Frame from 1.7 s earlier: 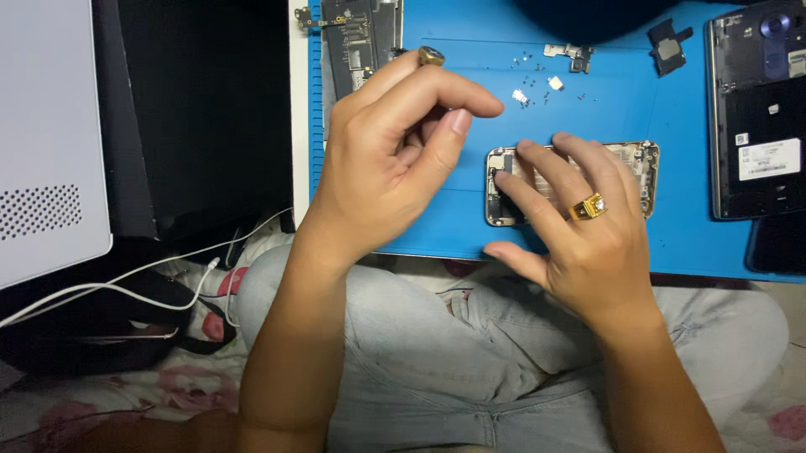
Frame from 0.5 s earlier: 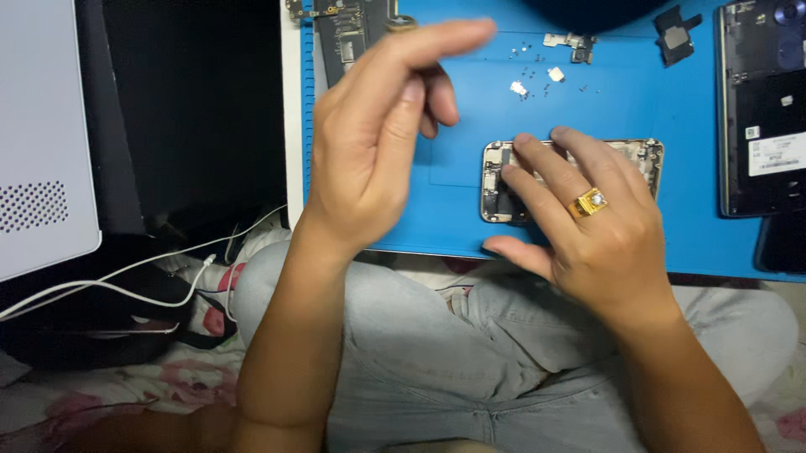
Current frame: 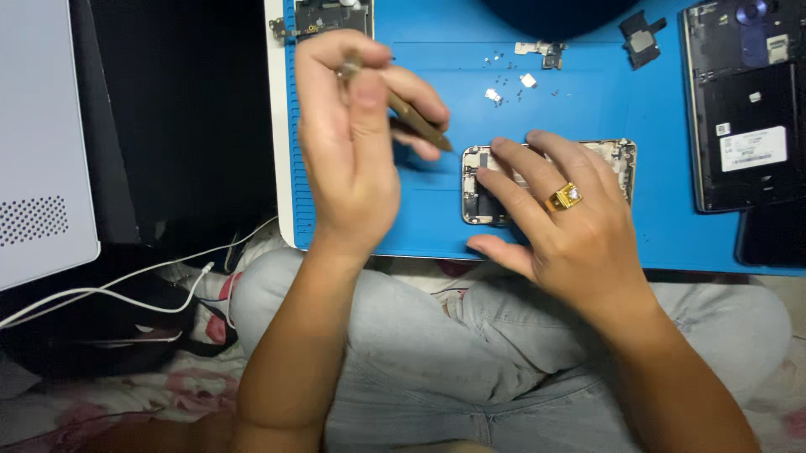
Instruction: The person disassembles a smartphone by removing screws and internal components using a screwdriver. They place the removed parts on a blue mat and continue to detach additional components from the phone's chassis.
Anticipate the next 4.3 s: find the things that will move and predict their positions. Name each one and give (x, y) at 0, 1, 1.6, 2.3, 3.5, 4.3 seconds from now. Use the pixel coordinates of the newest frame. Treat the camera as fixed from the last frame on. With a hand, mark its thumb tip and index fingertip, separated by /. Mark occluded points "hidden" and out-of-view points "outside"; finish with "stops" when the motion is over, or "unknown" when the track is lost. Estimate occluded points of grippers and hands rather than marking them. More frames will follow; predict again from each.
brass-colored precision screwdriver: (401, 108) (469, 103) (475, 120) (490, 141) stops
left hand: (364, 75)/(380, 65) (480, 99)/(459, 34) (487, 117)/(455, 40) (495, 141)/(493, 65) (495, 143)/(489, 65) (504, 143)/(494, 69)
right hand: (464, 238)/(487, 172) (577, 168)/(574, 179) (553, 156)/(569, 141) (540, 160)/(547, 167) (535, 165)/(551, 177) (530, 167)/(552, 180)

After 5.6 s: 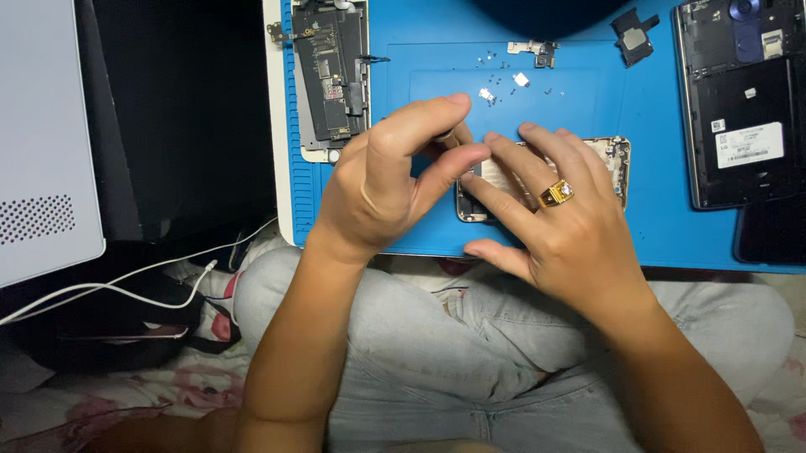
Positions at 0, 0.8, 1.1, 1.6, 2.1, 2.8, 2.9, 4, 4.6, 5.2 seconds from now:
brass-colored precision screwdriver: (456, 136) hidden hidden hidden hidden hidden hidden hidden hidden (372, 116)
left hand: (482, 151)/(449, 104) (488, 157)/(489, 120) (486, 162)/(499, 133) (479, 157)/(508, 134) (480, 150)/(499, 133) (487, 164)/(495, 124) (487, 160)/(495, 130) (494, 154)/(499, 133) (478, 147)/(504, 135) (362, 101)/(336, 45)
right hand: (459, 250)/(466, 169) (462, 244)/(477, 167) (459, 240)/(475, 164) (459, 239)/(473, 167) (456, 238)/(473, 168) (457, 235)/(474, 166) (457, 236)/(474, 164) (459, 233)/(477, 167) (459, 232)/(474, 165) (472, 223)/(495, 173)

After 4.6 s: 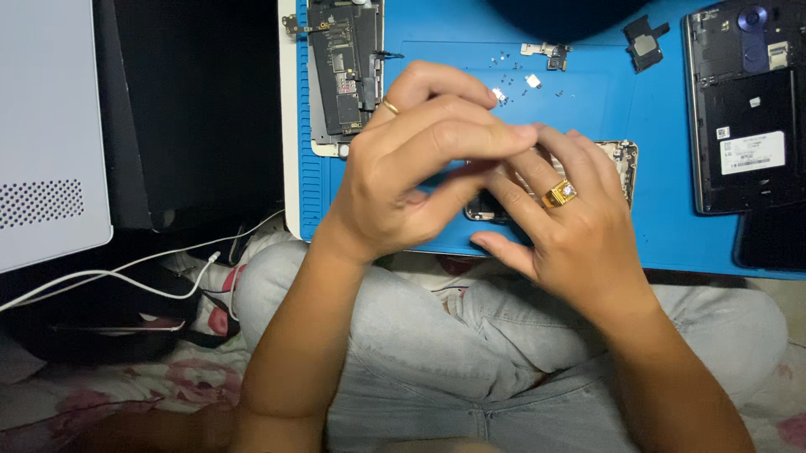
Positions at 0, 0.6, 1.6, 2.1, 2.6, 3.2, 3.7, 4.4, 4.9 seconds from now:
brass-colored precision screwdriver: hidden (396, 111) (462, 155) (482, 187) (479, 180) (473, 169) (469, 159) (483, 168) (482, 166)
gold iPhone rear chassis: (550, 182) (550, 182) (575, 168) (563, 199) (532, 205) (529, 205) (528, 206) (540, 209) (535, 199)
black loudspeaker module: (644, 44) (644, 44) (644, 44) (644, 44) (644, 44) (644, 44) (634, 47) (598, 148) (556, 205)
left hand: (496, 147)/(524, 135) (387, 96)/(366, 39) (496, 161)/(492, 165) (507, 196)/(501, 199) (497, 194)/(499, 177) (486, 185)/(471, 174) (483, 164)/(477, 163) (530, 177)/(531, 146) (523, 193)/(520, 190)
right hand: (468, 231)/(485, 165) (480, 222)/(506, 174) (558, 176)/(660, 68) (591, 188)/(621, 99) (537, 178)/(539, 116) (648, 95)/(676, 42) (625, 68)/(654, 58) (587, 159)/(628, 153) (525, 235)/(576, 196)

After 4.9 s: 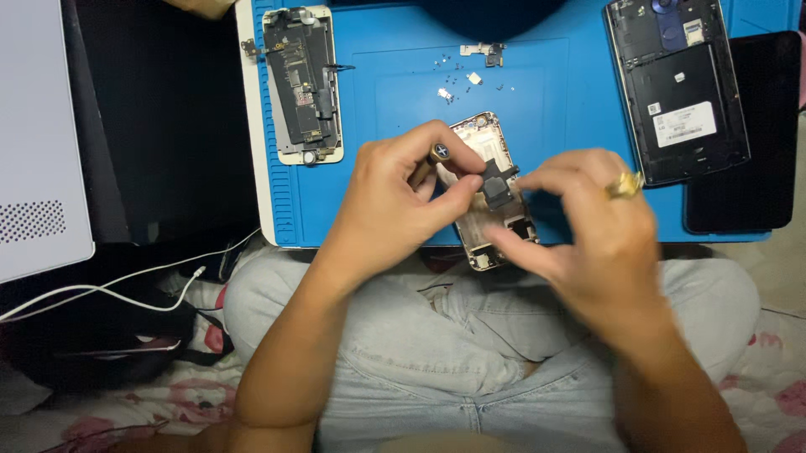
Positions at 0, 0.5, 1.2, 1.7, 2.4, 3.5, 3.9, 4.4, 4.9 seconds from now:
brass-colored precision screwdriver: (433, 160) (460, 212) (437, 213) (446, 211) (463, 240) (472, 261) (448, 239) (464, 245) (466, 242)
black loudspeaker module: (496, 186) (504, 211) (512, 246) (512, 243) (532, 256) (517, 286) (542, 287) (545, 283) (548, 278)
left hand: (475, 182)/(469, 179) (487, 218)/(504, 180) (501, 256)/(510, 227) (500, 250)/(509, 220) (509, 286)/(519, 263) (510, 286)/(527, 285) (522, 296)/(525, 252) (527, 283)/(524, 258) (536, 272)/(517, 257)
right hand: (486, 222)/(526, 181) (505, 234)/(521, 205) (514, 272)/(515, 244) (522, 273)/(516, 229) (518, 273)/(523, 250) (519, 276)/(525, 279) (557, 281)/(555, 280) (529, 260)/(514, 279) (525, 252)/(515, 268)

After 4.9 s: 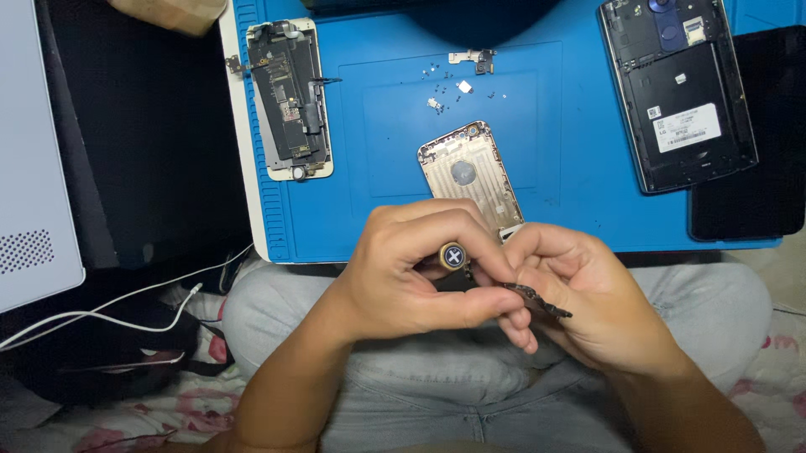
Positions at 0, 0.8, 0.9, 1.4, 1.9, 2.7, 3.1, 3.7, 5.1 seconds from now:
brass-colored precision screwdriver: (452, 262) (438, 229) (432, 223) (434, 222) (436, 223) (453, 223) (449, 219) (439, 216) (428, 171)
gold iPhone rear chassis: (474, 195) (474, 195) (474, 195) (474, 195) (474, 195) (474, 195) (474, 195) (474, 195) (477, 219)
black loudspeaker module: (536, 299) (527, 265) (520, 252) (517, 260) (512, 269) (512, 261) (511, 256) (509, 257) (546, 197)
left hand: (524, 292)/(504, 278) (507, 256)/(483, 259) (500, 249)/(477, 250) (491, 240)/(490, 246) (485, 250)/(485, 260) (474, 248)/(482, 247) (474, 242)/(481, 243) (477, 242)/(482, 246) (422, 186)/(425, 162)
right hand: (516, 268)/(507, 283) (533, 243)/(514, 251) (558, 248)/(515, 241) (514, 274)/(519, 270) (502, 284)/(511, 287) (497, 276)/(506, 277) (498, 267)/(507, 270) (500, 268)/(508, 271) (536, 199)/(531, 201)

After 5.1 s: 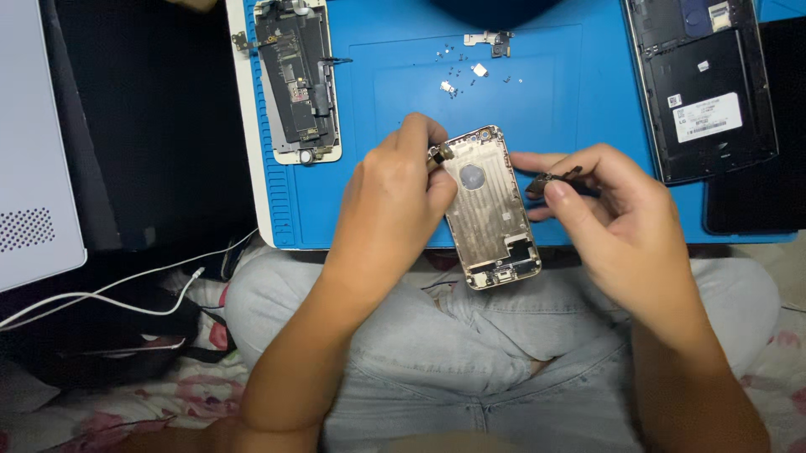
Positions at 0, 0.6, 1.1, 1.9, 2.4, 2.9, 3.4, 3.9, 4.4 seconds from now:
brass-colored precision screwdriver: (437, 157) (426, 150) (399, 144) (355, 134) (458, 120) (467, 137) (449, 160) (412, 157) (388, 149)
gold iPhone rear chassis: (486, 208) (482, 226) (480, 304) (446, 171) (502, 191) (508, 187) (505, 189) (501, 186) (520, 169)
black loudspeaker module: (559, 185) (534, 194) (662, 137) (563, 159) (606, 152) (545, 177) (514, 179) (490, 170) (473, 162)
left hand: (431, 172)/(434, 148) (460, 165)/(456, 153) (328, 424)/(336, 386) (385, 128)/(395, 110) (486, 126)/(482, 114) (502, 140)/(486, 134) (493, 172)/(495, 173) (468, 172)/(475, 167) (454, 168)/(452, 160)
right hand: (549, 186)/(544, 188) (524, 199)/(511, 195) (654, 136)/(653, 134) (568, 152)/(563, 139) (594, 138)/(601, 143) (544, 167)/(557, 182) (503, 203)/(523, 196) (507, 274)/(526, 161) (496, 249)/(536, 159)

